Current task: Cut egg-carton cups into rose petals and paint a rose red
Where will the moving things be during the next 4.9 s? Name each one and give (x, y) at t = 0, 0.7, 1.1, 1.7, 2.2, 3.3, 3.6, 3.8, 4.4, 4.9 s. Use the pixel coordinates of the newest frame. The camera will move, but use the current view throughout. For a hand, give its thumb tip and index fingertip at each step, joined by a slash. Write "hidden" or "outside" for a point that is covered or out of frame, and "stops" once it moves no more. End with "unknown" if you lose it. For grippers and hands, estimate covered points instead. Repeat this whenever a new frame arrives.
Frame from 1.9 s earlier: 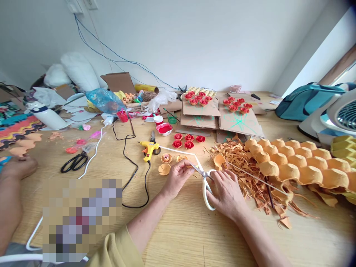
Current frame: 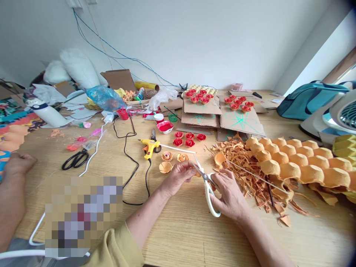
white-handled scissors: (207, 183) (206, 183) (206, 183) (207, 180) (207, 181) (214, 171) (225, 167) (227, 168) (210, 180) (207, 182)
orange egg-carton cup: (197, 173) (195, 169) (194, 171) (198, 173) (196, 172) (202, 182) (205, 175) (206, 172) (193, 164) (192, 163)
left hand: (198, 170)/(199, 171) (198, 169)/(198, 171) (195, 170)/(197, 170) (196, 171)/(196, 171) (194, 169)/(194, 171) (206, 178)/(203, 175) (210, 185)/(205, 177) (207, 180)/(206, 174) (195, 169)/(191, 170) (195, 168)/(193, 167)
right hand: (208, 190)/(214, 192) (208, 190)/(216, 193) (208, 187)/(215, 194) (209, 185)/(218, 191) (207, 186)/(217, 192) (203, 184)/(207, 179) (210, 179)/(215, 172) (212, 178)/(216, 171) (204, 185)/(211, 190) (201, 189)/(204, 189)

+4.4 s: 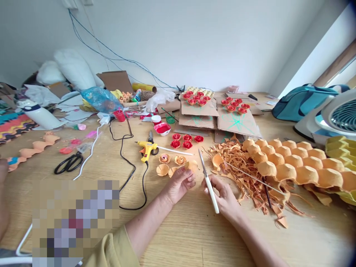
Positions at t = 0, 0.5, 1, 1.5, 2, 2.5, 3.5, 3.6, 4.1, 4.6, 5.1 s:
white-handled scissors: (208, 182) (205, 184) (206, 185) (208, 186) (208, 186) (208, 186) (213, 179) (216, 174) (216, 176) (216, 173) (216, 178)
orange egg-carton cup: (191, 167) (190, 165) (190, 166) (193, 169) (193, 169) (193, 168) (193, 167) (196, 169) (201, 184) (195, 179) (195, 175)
left hand: (193, 172)/(189, 173) (193, 171)/(191, 170) (195, 171)/(194, 170) (200, 176)/(199, 173) (200, 176)/(199, 173) (198, 176)/(197, 174) (194, 172)/(194, 171) (199, 175)/(198, 172) (202, 178)/(202, 184) (199, 177)/(196, 178) (194, 171)/(191, 174)
right hand: (203, 188)/(209, 192) (199, 192)/(202, 192) (200, 191)/(205, 193) (203, 193)/(206, 195) (203, 193)/(206, 195) (204, 192)/(206, 197) (206, 185)/(207, 186) (208, 184)/(207, 179) (204, 190)/(207, 182) (209, 180)/(210, 183) (215, 176)/(207, 186)

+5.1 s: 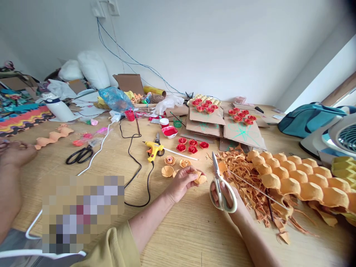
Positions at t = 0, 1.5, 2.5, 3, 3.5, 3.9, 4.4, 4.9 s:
white-handled scissors: (220, 184) (210, 187) (209, 190) (209, 191) (209, 192) (208, 192) (213, 185) (226, 181)
orange egg-carton cup: (200, 179) (199, 174) (202, 179) (201, 179) (199, 178) (197, 176) (201, 180) (205, 189)
left hand: (200, 174)/(196, 177) (201, 173)/(201, 176) (203, 177)/(204, 176) (202, 177)/(203, 177) (202, 176)/(204, 177) (200, 177)/(201, 179) (200, 178)/(202, 177) (206, 189)/(203, 190)
right hand: (219, 182)/(211, 191) (209, 193)/(212, 189) (209, 198)/(212, 193) (208, 199)/(213, 199) (208, 199)/(214, 201) (208, 198)/(214, 202) (212, 189)/(221, 198) (217, 189)/(215, 182)

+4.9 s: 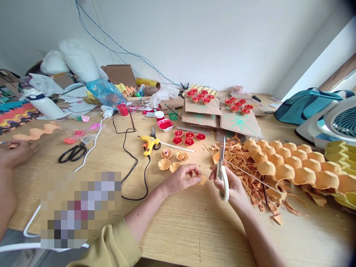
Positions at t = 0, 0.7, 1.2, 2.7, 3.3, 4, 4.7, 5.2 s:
white-handled scissors: (222, 171) (219, 167) (224, 166) (205, 180) stops
orange egg-carton cup: (202, 179) (200, 178) (204, 171) (191, 159) (193, 163) (194, 164) (192, 160) (193, 159)
left hand: (202, 180)/(200, 181) (208, 190)/(208, 168) (207, 179)/(205, 163) (196, 165)/(192, 153) (201, 169)/(196, 158) (201, 172)/(196, 155) (197, 167)/(192, 153) (195, 165)/(191, 152)
right hand: (213, 179)/(211, 172) (207, 181)/(209, 171) (209, 177)/(213, 170) (200, 184)/(206, 189) (202, 186)/(207, 190) stops

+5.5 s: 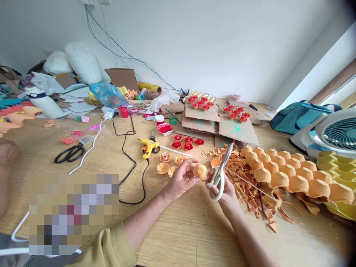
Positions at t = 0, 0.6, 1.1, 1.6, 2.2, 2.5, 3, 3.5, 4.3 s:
white-handled scissors: (220, 172) (217, 173) (210, 185) (217, 177) (206, 183) stops
orange egg-carton cup: (200, 171) (198, 176) (196, 175) (195, 173) (191, 167) (191, 167) (190, 169) stops
left hand: (203, 179)/(199, 163) (203, 181)/(202, 169) (195, 176)/(201, 165) (199, 172)/(198, 171) (193, 167)/(192, 167) (193, 167)/(193, 165) (195, 168)/(193, 167) (197, 172)/(196, 170) (197, 173)/(197, 172)
right hand: (207, 183)/(209, 176) (206, 183)/(207, 179) (211, 186)/(204, 195) (215, 179)/(207, 185) (204, 187)/(209, 192) (206, 187)/(210, 189) (205, 188)/(207, 187) (205, 191)/(209, 189) (206, 191)/(209, 190)

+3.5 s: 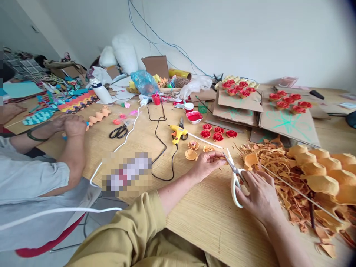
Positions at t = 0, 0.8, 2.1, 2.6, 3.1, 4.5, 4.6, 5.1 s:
right hand: (235, 183)/(239, 183) (235, 184)/(240, 184) (234, 184)/(243, 186) (233, 186)/(243, 190) stops

